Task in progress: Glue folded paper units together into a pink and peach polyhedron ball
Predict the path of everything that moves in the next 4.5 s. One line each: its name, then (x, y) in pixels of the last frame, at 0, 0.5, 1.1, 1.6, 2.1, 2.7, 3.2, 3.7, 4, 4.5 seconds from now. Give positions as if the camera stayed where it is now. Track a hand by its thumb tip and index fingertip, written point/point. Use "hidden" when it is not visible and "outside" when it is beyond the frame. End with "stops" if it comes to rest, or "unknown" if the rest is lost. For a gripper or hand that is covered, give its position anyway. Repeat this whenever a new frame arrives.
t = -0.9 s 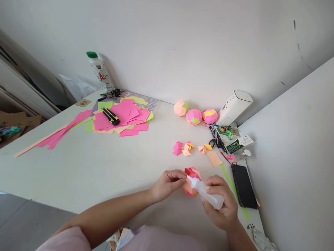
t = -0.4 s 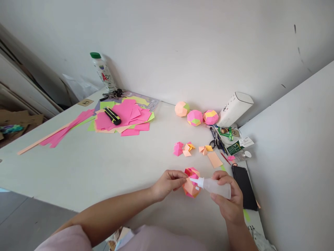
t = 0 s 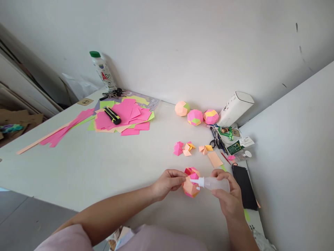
translucent glue bottle: (213, 184) (213, 182) (214, 183) (225, 171) (215, 165) (220, 166) stops
unfinished pink and peach paper ball: (192, 183) (191, 183) (192, 183) (192, 186) (191, 178) (191, 178) (191, 180) (185, 190) (185, 194) (185, 199)
left hand: (187, 179)/(190, 181) (187, 180)/(190, 180) (187, 179)/(188, 182) (187, 179)/(189, 181) (185, 172)/(186, 176) (185, 174)/(187, 177) (187, 188)/(193, 188) (180, 184)/(190, 178) (179, 183)/(187, 183) (180, 183)/(184, 185)
right hand: (213, 189)/(218, 181) (212, 180)/(214, 176) (213, 176)/(215, 177) (224, 174)/(230, 177) (209, 166)/(213, 160) (218, 180)/(226, 172) (189, 187)/(196, 172) (192, 189)/(192, 174) (193, 188)/(191, 184) (195, 185)/(191, 186)

